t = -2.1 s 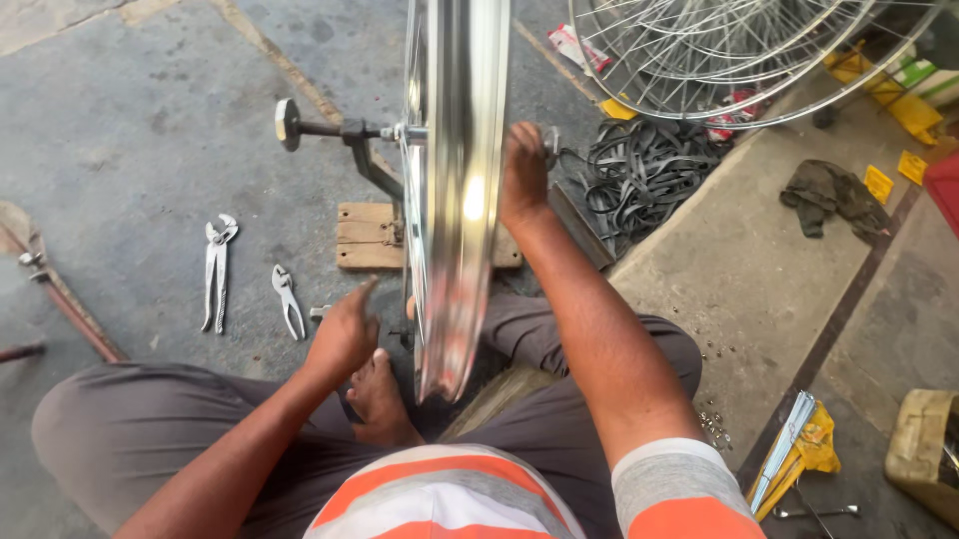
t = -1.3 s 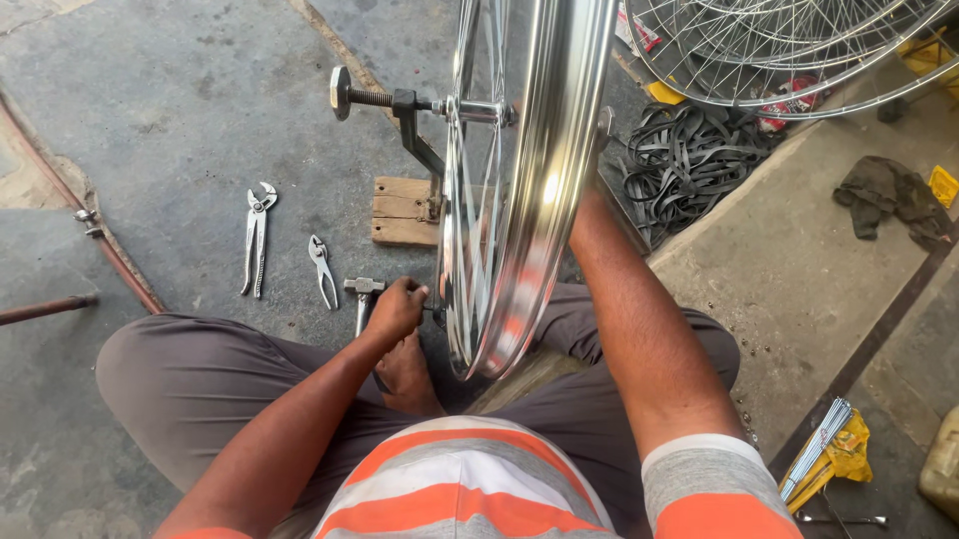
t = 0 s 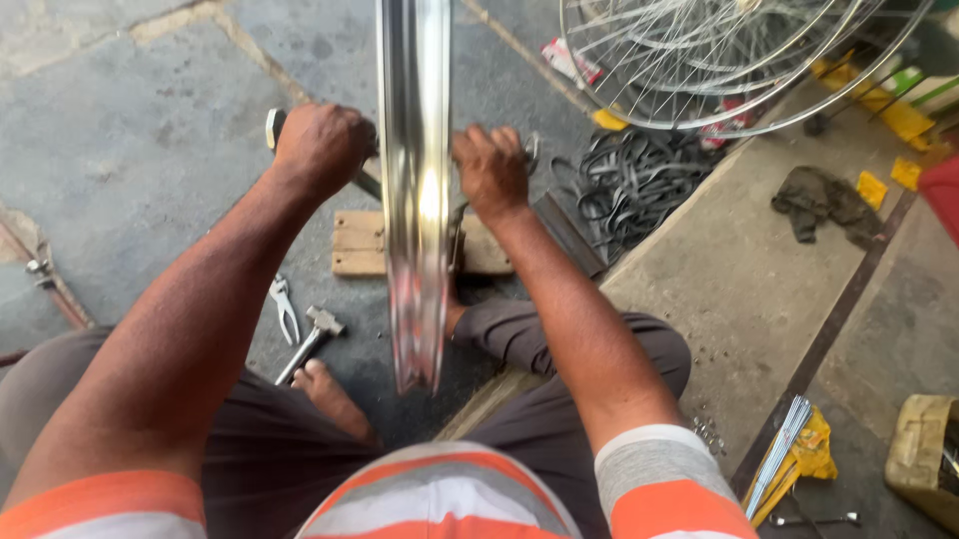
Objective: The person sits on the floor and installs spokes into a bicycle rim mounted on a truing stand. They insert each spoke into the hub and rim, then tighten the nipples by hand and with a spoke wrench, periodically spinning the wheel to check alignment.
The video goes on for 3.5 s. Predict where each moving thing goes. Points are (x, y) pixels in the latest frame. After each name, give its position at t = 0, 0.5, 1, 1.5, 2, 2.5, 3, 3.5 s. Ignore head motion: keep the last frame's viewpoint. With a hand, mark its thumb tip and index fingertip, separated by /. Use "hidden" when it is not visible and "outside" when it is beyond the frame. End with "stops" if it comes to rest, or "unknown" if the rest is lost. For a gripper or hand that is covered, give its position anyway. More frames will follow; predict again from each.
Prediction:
chrome spoked bicycle wheel: (415, 180) (482, 239) (503, 270) (504, 274) (487, 274) (488, 275) (492, 278) (484, 271)
right hand: (465, 138)/(460, 140) (487, 166)/(482, 169) (490, 314)/(487, 315) (477, 315)/(476, 316) (469, 319)/(471, 318) (465, 320)/(468, 319) (457, 321)/(462, 317) (453, 311)/(450, 305)

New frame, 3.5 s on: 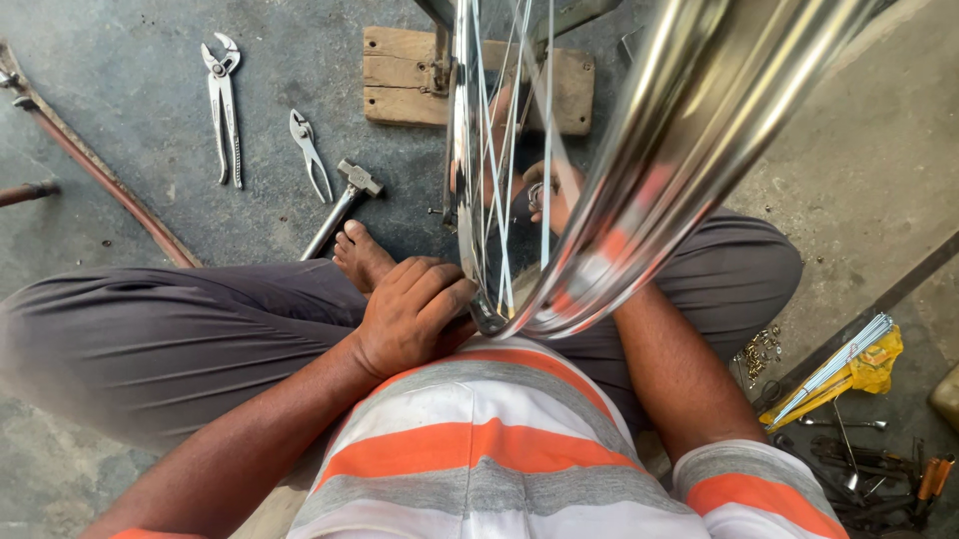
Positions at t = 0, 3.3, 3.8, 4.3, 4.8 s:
chrome spoked bicycle wheel: (614, 150) hidden (486, 96) (487, 101) (444, 110)

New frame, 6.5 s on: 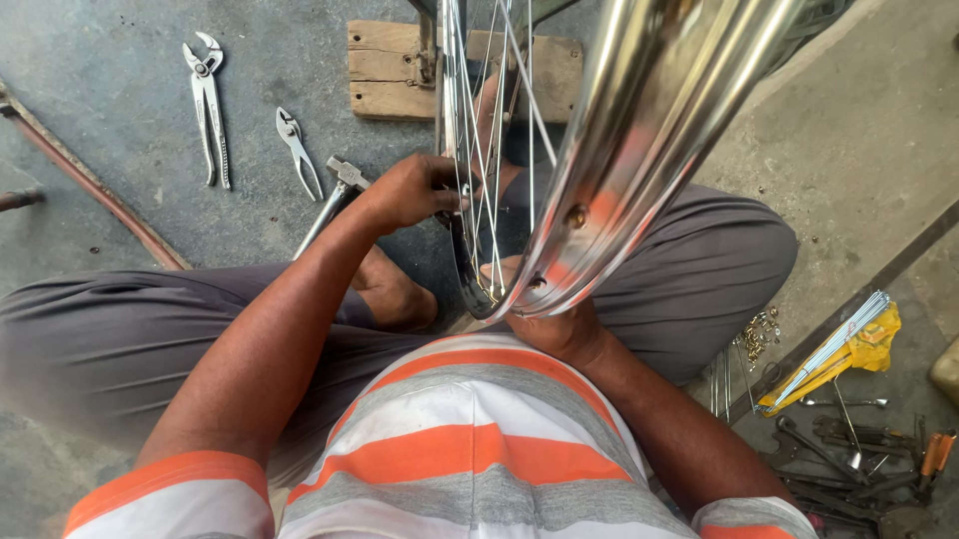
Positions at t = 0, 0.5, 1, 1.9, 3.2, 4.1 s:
chrome spoked bicycle wheel: (584, 150) (573, 155) (574, 161) (587, 149) (588, 137) (498, 143)
left hand: (465, 200)/(469, 181) (470, 199)/(468, 161) (468, 190)/(457, 175) (473, 193)/(469, 168) (467, 203)/(455, 182) (459, 201)/(460, 186)
right hand: (490, 299)/(489, 276) (495, 302)/(496, 281) (498, 299)/(500, 283) (501, 294)/(500, 271) (493, 280)/(488, 262) (489, 295)/(496, 275)

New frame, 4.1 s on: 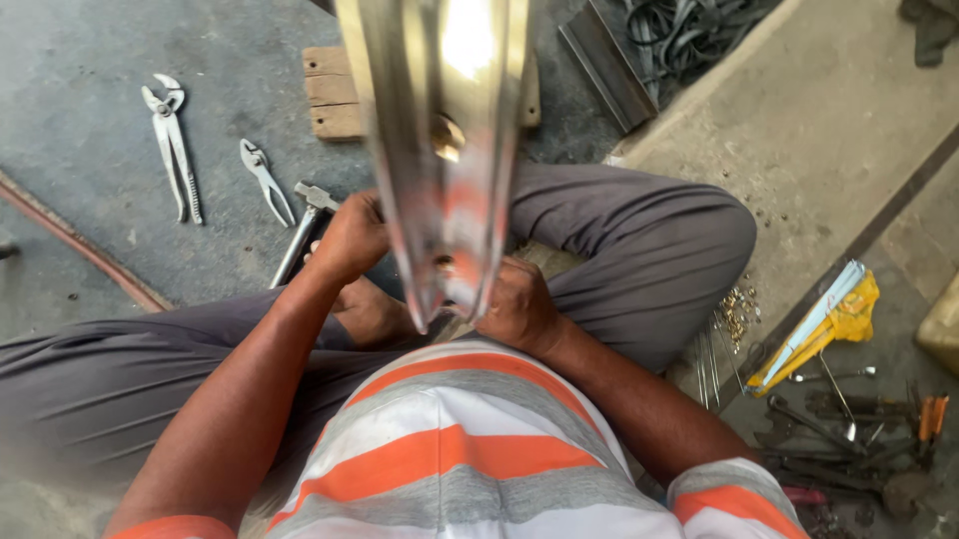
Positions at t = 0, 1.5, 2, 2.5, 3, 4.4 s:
chrome spoked bicycle wheel: (442, 150) (272, 138) (284, 136) (272, 132) (261, 132) (505, 130)
small metal spoke wrench: hidden (413, 248) (421, 248) (431, 249) (358, 169) hidden
left hand: (418, 212)/(419, 196) (424, 225)/(406, 201) (446, 232)/(419, 197) (432, 242)/(427, 213) (381, 181)/(376, 162) (430, 203)/(428, 161)

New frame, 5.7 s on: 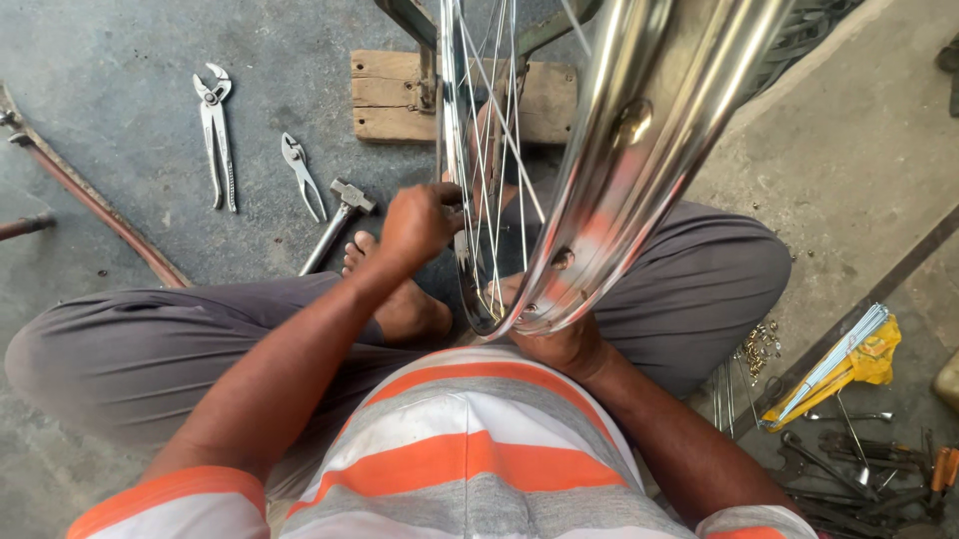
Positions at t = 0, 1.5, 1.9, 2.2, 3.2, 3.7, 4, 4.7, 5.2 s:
chrome spoked bicycle wheel: (584, 157) (591, 165) (580, 165) (550, 167) (371, 124) (543, 9) outside outside outside
small metal spoke wrench: (454, 210) (454, 213) (451, 221) hidden hidden (443, 187) (441, 183) hidden hidden
left hand: (465, 218)/(460, 200) (456, 225)/(461, 205) (459, 208)/(466, 200) (453, 214)/(451, 198) (427, 208)/(414, 194) (457, 200)/(445, 183) (452, 192)/(443, 181) (463, 191)/(445, 189) (451, 200)/(461, 181)
right hand: (494, 316)/(498, 299) (488, 314)/(486, 302) (491, 307)/(489, 290) (484, 296)/(484, 277) (464, 280)/(464, 264) (482, 283)/(485, 259) (487, 272)/(488, 246) stops

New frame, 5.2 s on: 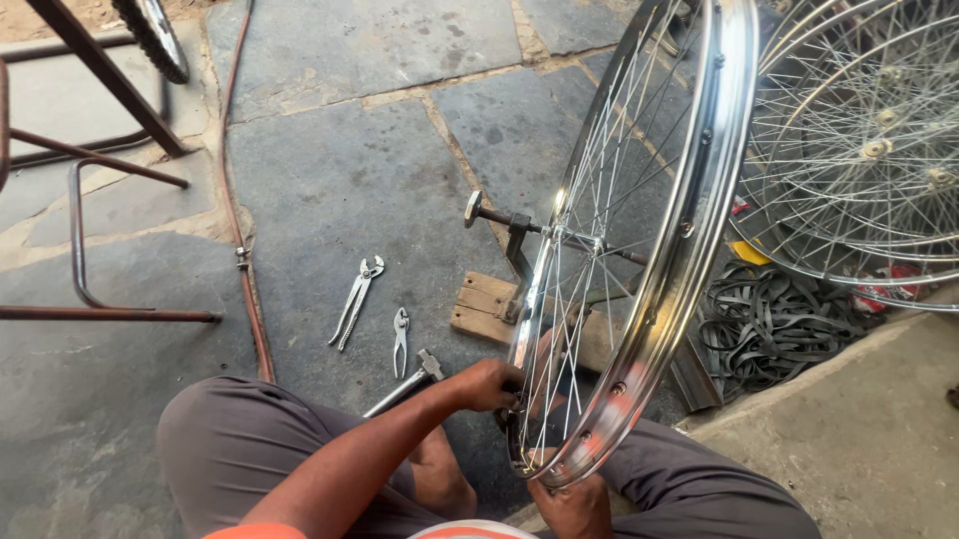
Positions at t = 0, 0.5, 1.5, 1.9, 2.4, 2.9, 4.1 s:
chrome spoked bicycle wheel: (626, 244) (626, 240) (615, 234) (615, 235) (619, 235) (624, 264) (629, 249)
small metal spoke wrench: hidden (493, 365) (466, 366) (464, 367) (460, 369) (457, 371) hidden
left hand: (516, 405)/(528, 391) (497, 356)/(502, 350) (478, 350)/(480, 348) (457, 326)/(456, 322) (445, 288)/(457, 290) (472, 354)/(473, 358) (526, 248)/(545, 212)
right hand: (529, 474)/(536, 455) (537, 486)/(543, 458) (525, 464)/(531, 445) (526, 462)/(532, 445) (528, 463)/(534, 447) (523, 483)/(534, 464) (619, 326)/(625, 294)

